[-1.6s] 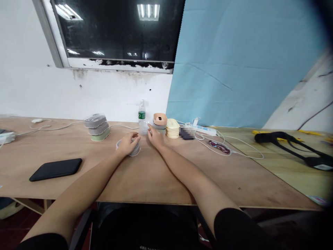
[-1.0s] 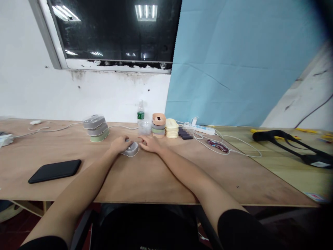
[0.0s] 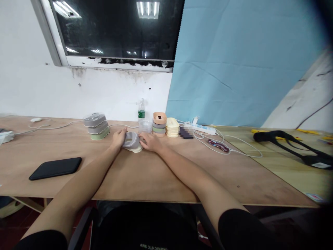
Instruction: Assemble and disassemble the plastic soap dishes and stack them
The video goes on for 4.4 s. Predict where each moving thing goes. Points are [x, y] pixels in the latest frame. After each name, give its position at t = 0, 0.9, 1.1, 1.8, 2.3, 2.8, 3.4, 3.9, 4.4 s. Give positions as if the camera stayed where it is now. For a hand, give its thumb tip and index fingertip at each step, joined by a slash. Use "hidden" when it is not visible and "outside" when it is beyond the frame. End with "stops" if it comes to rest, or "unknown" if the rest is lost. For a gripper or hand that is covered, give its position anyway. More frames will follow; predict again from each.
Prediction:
gray soap dish tray: [131, 140] [131, 127] [130, 127] [159, 115] stops
cream soap dish base: [135, 149] [141, 148] [141, 148] [144, 148] [141, 141] [137, 147] [139, 138] [187, 100] [181, 109]
left hand: [126, 128]/[127, 132] [131, 128]/[134, 128] [126, 127]/[134, 126] [146, 151]/[144, 142] [143, 144]/[139, 139] [136, 137]/[132, 140] [133, 135]/[132, 130] [135, 135]/[133, 131] [140, 143]/[139, 142]
right hand: [141, 141]/[138, 137] [141, 140]/[140, 131] [137, 140]/[135, 139] [164, 121]/[160, 114] [150, 135]/[145, 132] [141, 155]/[138, 143] [147, 134]/[147, 136] [191, 108]/[185, 113] unknown

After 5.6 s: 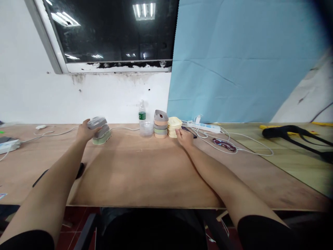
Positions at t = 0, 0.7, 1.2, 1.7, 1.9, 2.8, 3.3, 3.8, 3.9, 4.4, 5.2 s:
clear soap dish lid: [97, 121] [150, 146] [145, 140] [137, 130] [134, 124] [146, 125] stops
gray soap dish tray: [97, 124] [150, 149] [143, 152] [143, 152] [143, 152] [144, 149] [143, 139] [134, 133] [135, 134] [136, 135] [139, 135]
cream soap dish base: hidden hidden [144, 159] [144, 159] [144, 159] [146, 155] [144, 142] [163, 113] [182, 107] [178, 121] [176, 121]
left hand: [102, 128]/[89, 121] [147, 157]/[146, 140] [137, 141]/[138, 137] [126, 131]/[136, 136] [128, 131]/[136, 134] [144, 152]/[141, 141] [137, 137]/[140, 142] [127, 131]/[133, 135] [128, 132]/[134, 136] [129, 132]/[135, 137] [131, 133]/[137, 138]
right hand: [177, 130]/[178, 136] [160, 152]/[158, 141] [159, 145]/[157, 138] [132, 146]/[130, 142] [137, 137]/[134, 137] [154, 140]/[150, 137] [153, 141]/[154, 139] [173, 120]/[174, 123] [185, 115]/[185, 118] [187, 121]/[188, 125] [177, 127]/[182, 121]

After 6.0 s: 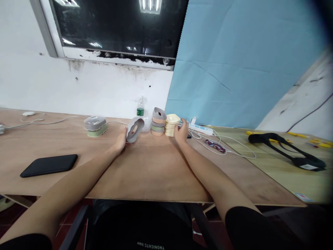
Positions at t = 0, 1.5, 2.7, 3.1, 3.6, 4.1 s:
clear soap dish lid: [95, 121] [100, 121] [140, 137] [140, 127] [139, 111] [143, 119]
gray soap dish tray: [95, 124] [100, 124] [136, 147] [136, 147] [137, 145] [139, 144]
right hand: [176, 125]/[179, 118] [167, 117]/[165, 114] [150, 138]/[151, 129] [135, 145]/[134, 135] [139, 125]/[135, 122] [149, 117]/[144, 114]

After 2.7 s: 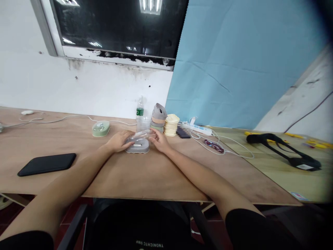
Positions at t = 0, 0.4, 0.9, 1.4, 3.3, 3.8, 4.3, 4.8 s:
clear soap dish lid: [139, 136] [139, 127] [139, 111] [143, 119] stops
gray soap dish tray: [138, 146] [138, 146] [137, 144] [138, 143] [130, 131] [131, 130] [131, 131] [143, 132]
cream soap dish base: [138, 152] [138, 151] [138, 150] [141, 150] [178, 118] [174, 117] stops
left hand: [134, 143]/[135, 134] [125, 128]/[130, 134] [138, 139]/[138, 134] [141, 148]/[139, 137] [124, 126]/[129, 131] [125, 126]/[130, 131] [128, 128]/[130, 133] [135, 136]/[134, 132]
right hand: [150, 137]/[151, 128] [134, 144]/[134, 134] [139, 124]/[135, 122] [148, 116]/[144, 113] [187, 121]/[194, 118] [179, 120]/[182, 116] [171, 123]/[171, 120] [152, 135]/[152, 134]

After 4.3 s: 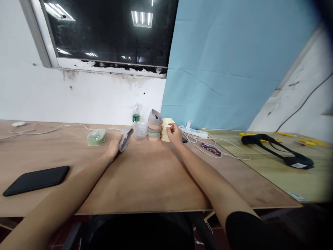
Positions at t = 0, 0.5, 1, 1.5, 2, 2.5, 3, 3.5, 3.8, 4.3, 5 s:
gray soap dish tray: [126, 140] [139, 141] [150, 144] [148, 148] [153, 145] [157, 145] stops
clear soap dish lid: [96, 135] [96, 135] [97, 134] [105, 136] [120, 141] [134, 146] [130, 139] [140, 122] stops
green soap dish tray: [96, 138] [96, 138] [98, 136] [106, 138] [120, 144] [114, 146] [114, 146] [120, 144] [119, 144] [127, 143] [130, 145]
left hand: [124, 136]/[127, 141] [131, 144]/[130, 139] [105, 139]/[96, 133] [110, 141]/[104, 135] [123, 146]/[119, 137] [129, 144]/[128, 134] [117, 132]/[118, 129] [123, 143]/[119, 139] [125, 148]/[117, 140] [130, 151]/[129, 137] [128, 148]/[129, 141]
right hand: [167, 129]/[167, 126] [148, 142]/[148, 141] [157, 138]/[156, 137] [149, 144]/[150, 144] [155, 140]/[157, 142] [144, 149]/[142, 140] [143, 145]/[140, 143] [139, 118]/[140, 118] [139, 117]/[139, 115] [138, 154]/[136, 149] [143, 146]/[143, 145]

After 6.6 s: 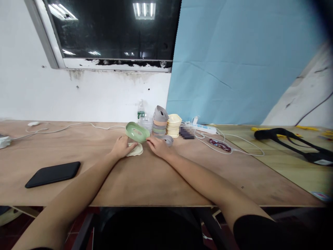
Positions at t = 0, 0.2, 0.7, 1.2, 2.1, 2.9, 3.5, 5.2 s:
gray soap dish tray: [166, 140] [166, 140] [166, 140] [166, 140] [166, 140] [166, 140] [170, 141] [178, 142]
green soap dish tray: [137, 132] [138, 132] [138, 139] [138, 140] [138, 140] [140, 142] [144, 141] [151, 141]
cream soap dish base: [134, 149] [135, 150] [136, 155] [135, 155] [131, 156] [131, 156] [128, 151] [131, 141]
left hand: [137, 144]/[133, 138] [139, 149]/[137, 143] [140, 150]/[140, 146] [138, 147]/[139, 144] [130, 138]/[130, 141] [135, 145]/[134, 137] [130, 146]/[126, 139] [130, 146]/[124, 136]
right hand: [148, 142]/[145, 140] [147, 142]/[146, 140] [149, 142]/[146, 138] [146, 150]/[140, 147] [143, 155]/[141, 148] [142, 151]/[141, 145] [144, 145]/[150, 145] [148, 146]/[154, 144]

